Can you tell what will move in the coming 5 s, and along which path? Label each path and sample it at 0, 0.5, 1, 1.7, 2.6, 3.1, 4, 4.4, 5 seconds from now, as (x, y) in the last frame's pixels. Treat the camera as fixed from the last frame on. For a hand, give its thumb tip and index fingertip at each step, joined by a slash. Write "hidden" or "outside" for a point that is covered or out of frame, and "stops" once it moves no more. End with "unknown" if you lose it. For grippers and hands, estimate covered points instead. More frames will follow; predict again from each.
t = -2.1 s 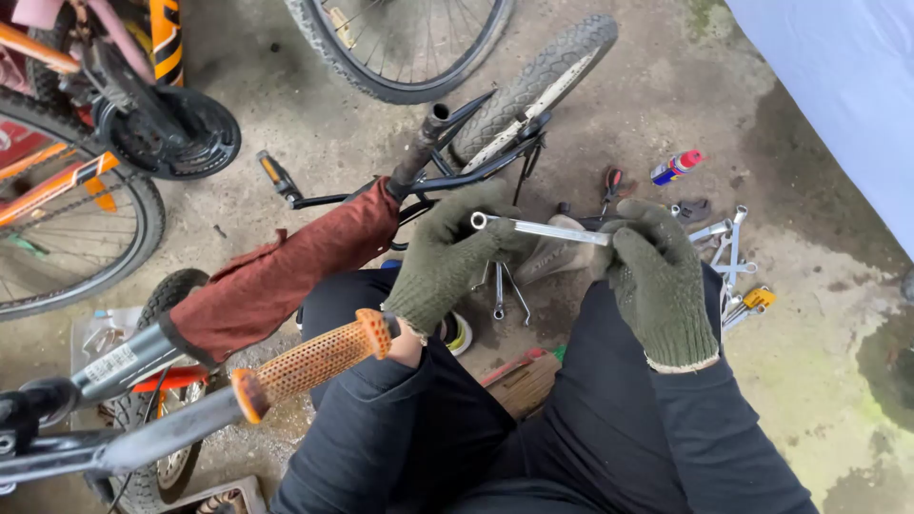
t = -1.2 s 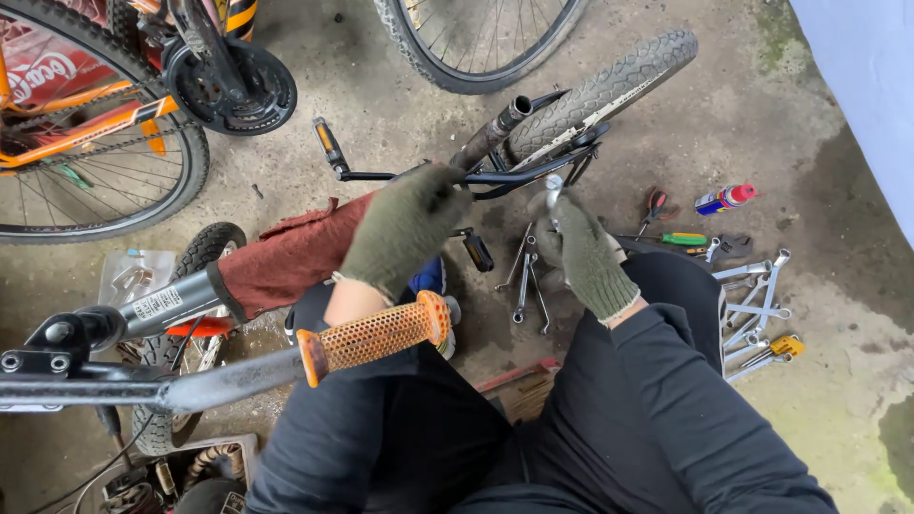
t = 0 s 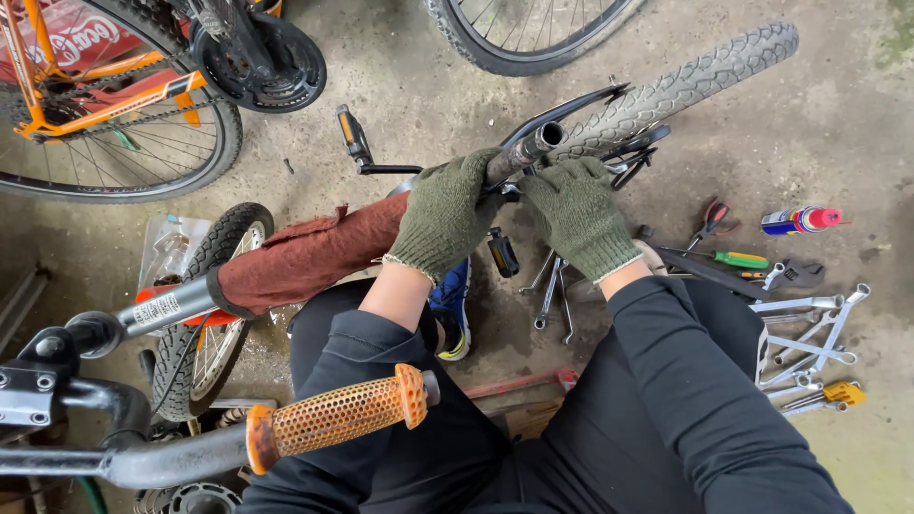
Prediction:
short silver ring wrench: (534, 191) (532, 197) (531, 199) (530, 200) (538, 200) (530, 197) (520, 219) (527, 230) (538, 248)
right hand: (529, 206)/(531, 184) (533, 193)/(521, 181) (518, 196)/(521, 181) (514, 223)/(530, 194) (530, 202)/(518, 173) (523, 203)/(522, 180) (510, 216)/(511, 198) (490, 238)/(508, 198) (514, 214)/(509, 196)

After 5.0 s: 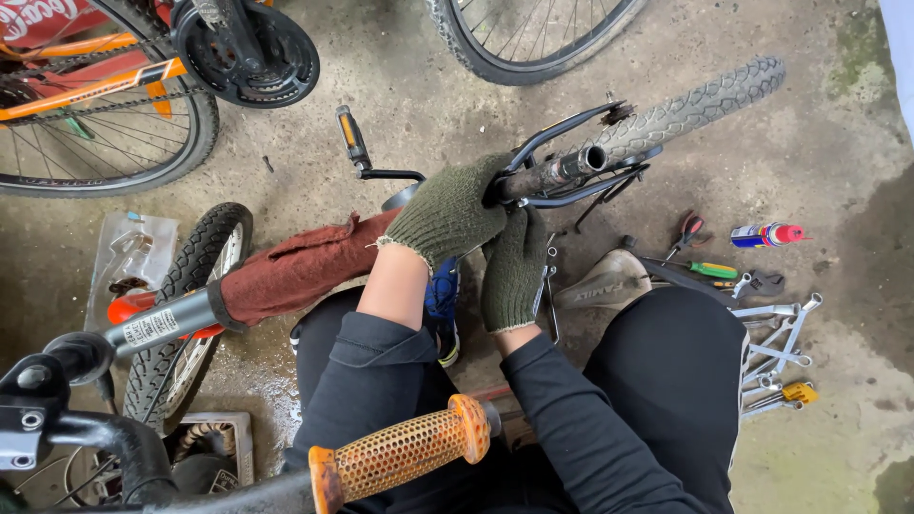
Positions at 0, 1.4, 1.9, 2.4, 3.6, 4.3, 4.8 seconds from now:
short silver ring wrench: (538, 254) (487, 241) (483, 244) (462, 237) (469, 234) (509, 225) (517, 220)
small black bicycle with red cloth wrap: (340, 253) (335, 244) (332, 246) (326, 261) (319, 242) stops
left hand: (496, 213)/(512, 163) (476, 203)/(518, 164) (477, 204)/(518, 160) (487, 218)/(520, 180) (470, 196)/(512, 168) stops
right hand: (518, 219)/(510, 200) (516, 209)/(516, 198) (520, 207)/(516, 199) (491, 205)/(492, 208) (496, 203)/(499, 201) (497, 211)/(501, 201) (490, 206)/(505, 197)

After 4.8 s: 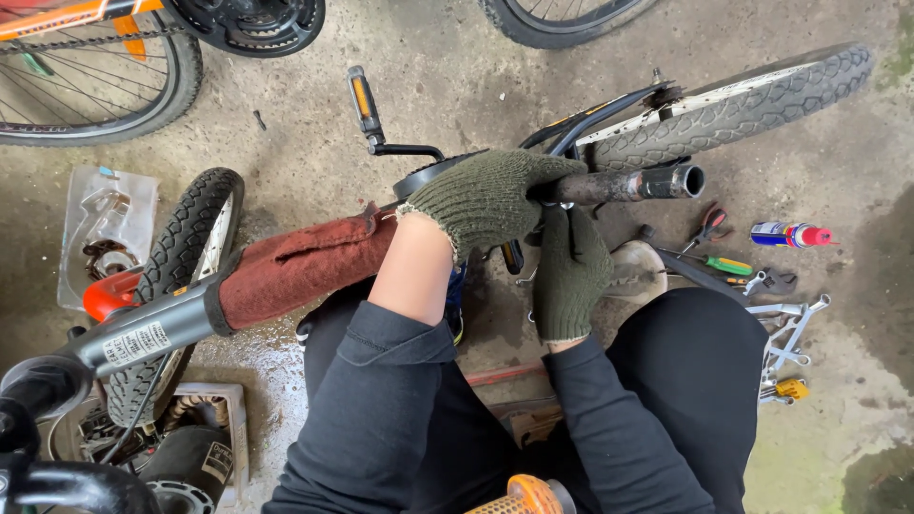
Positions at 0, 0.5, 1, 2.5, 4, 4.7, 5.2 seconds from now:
short silver ring wrench: (568, 228) (530, 231) (534, 229) (696, 346) (620, 240) (659, 246) (691, 242)
small black bicycle with red cloth wrap: (351, 251) (350, 250) (350, 251) (394, 291) (366, 255) (364, 250) (405, 265)
left hand: (532, 207)/(580, 171) (538, 205)/(581, 176) (531, 204)/(584, 177) (588, 319)/(612, 278) (558, 221)/(565, 166) (562, 222)/(565, 171) (642, 217)/(647, 140)
right hand: (539, 211)/(556, 200) (546, 205)/(543, 206) (550, 202)/(549, 206) (711, 249)/(706, 237) (583, 216)/(586, 190) (598, 215)/(605, 195) (645, 234)/(643, 224)

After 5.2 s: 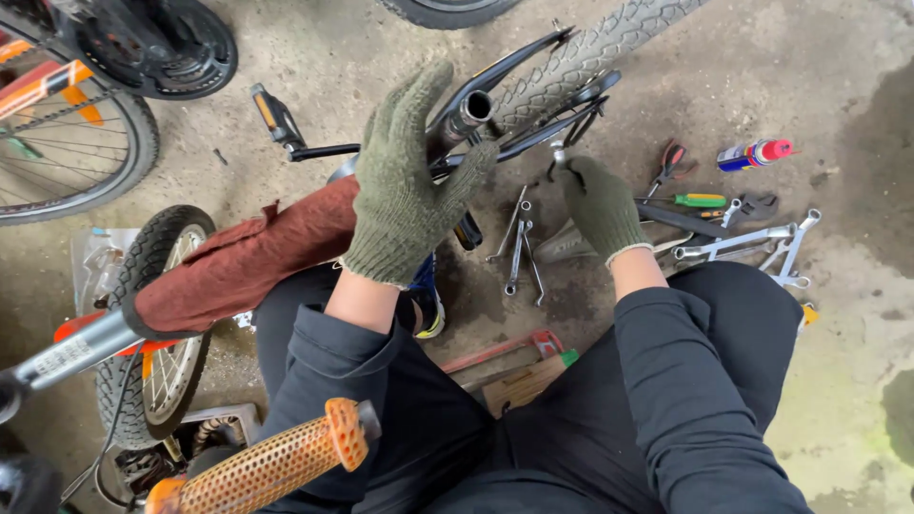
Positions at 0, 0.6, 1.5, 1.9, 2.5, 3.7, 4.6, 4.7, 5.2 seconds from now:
short silver ring wrench: (566, 168) (568, 234) (549, 215) (549, 215) (549, 215) (549, 215) (549, 215) (549, 215) hidden
long silver ring wrench: (533, 264) (533, 264) (533, 264) (532, 254) (530, 281) (513, 370) (599, 302) (602, 304) (639, 340)
left hand: (487, 149)/(442, 71) (494, 156)/(452, 72) (465, 160)/(456, 88) (371, 161)/(371, 100) (473, 322)/(485, 281) (500, 420)/(500, 369) (469, 395)/(472, 336) (465, 388)/(459, 340) (484, 387)/(488, 337)
right hand: (564, 178)/(565, 171) (576, 229)/(577, 232) (527, 246)/(531, 253) (529, 239)/(536, 248) (548, 261)/(529, 256) (546, 299)/(531, 260) (675, 262)/(678, 225) (675, 271)/(680, 230) (701, 290)/(716, 248)

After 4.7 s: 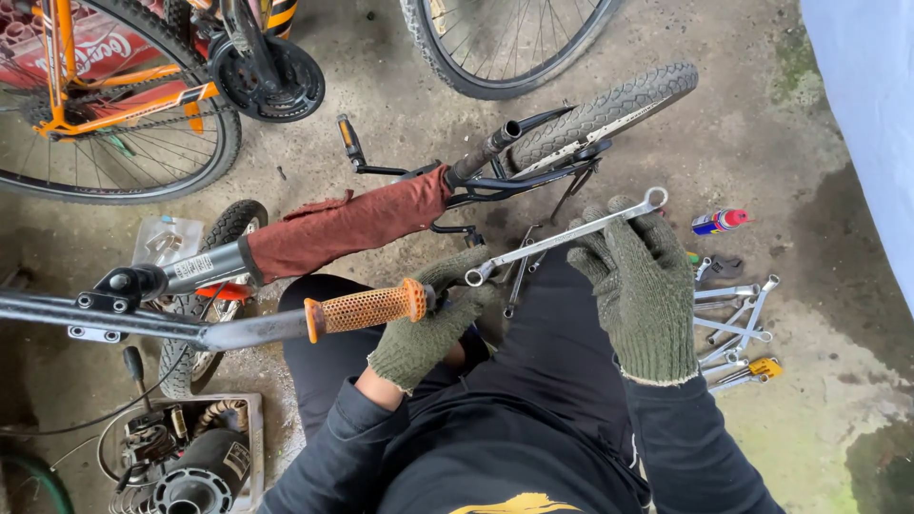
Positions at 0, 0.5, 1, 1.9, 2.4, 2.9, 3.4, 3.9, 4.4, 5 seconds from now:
long silver ring wrench: (567, 236) (584, 246) (573, 246) (536, 262) (539, 232) (521, 170) (524, 170) (521, 220) (535, 207) (544, 196)
small black bicycle with red cloth wrap: (357, 223) (357, 223) (357, 223) (357, 223) (348, 229) (351, 220) (348, 213) (347, 226) (338, 216) (338, 205)
left hand: (474, 307)/(473, 276) (491, 284)/(496, 254) (483, 232)/(494, 214) (460, 215)/(456, 182) (435, 189)/(425, 187) (437, 208)/(427, 186) (441, 209)/(430, 195) (446, 229)/(445, 173) (484, 207)/(488, 139) (518, 155)/(535, 147)
right hand: (613, 228)/(618, 206) (628, 239)/(638, 217) (617, 249)/(625, 245) (519, 250)/(519, 238) (506, 231)/(536, 193) (486, 143)/(494, 143) (480, 164)/(494, 151) (494, 219)/(506, 221) stops

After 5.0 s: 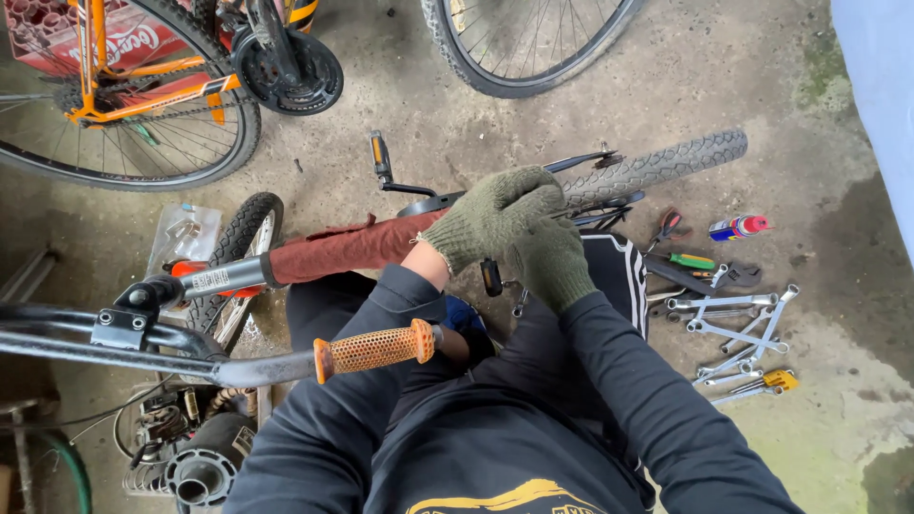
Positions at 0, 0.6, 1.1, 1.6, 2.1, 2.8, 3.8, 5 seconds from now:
long silver ring wrench: (565, 218) (573, 206) (574, 204) (580, 204) (578, 212) (568, 223) (569, 234) (576, 234)
small black bicycle with red cloth wrap: (368, 244) (385, 205) (390, 199) (385, 208) (374, 231) (364, 243) stops
left hand: (549, 194)/(565, 183) (545, 179)/(556, 166) (543, 183)/(552, 170) (546, 196)/(551, 171) (508, 213)/(518, 169) (505, 227)/(500, 203) stops
right hand: (512, 243)/(521, 236) (506, 229)/(513, 221) (503, 226)/(508, 217) (506, 230)/(512, 217) (513, 225)/(515, 213) (592, 230)/(601, 225) (571, 232)/(578, 223) (541, 241)/(546, 223)

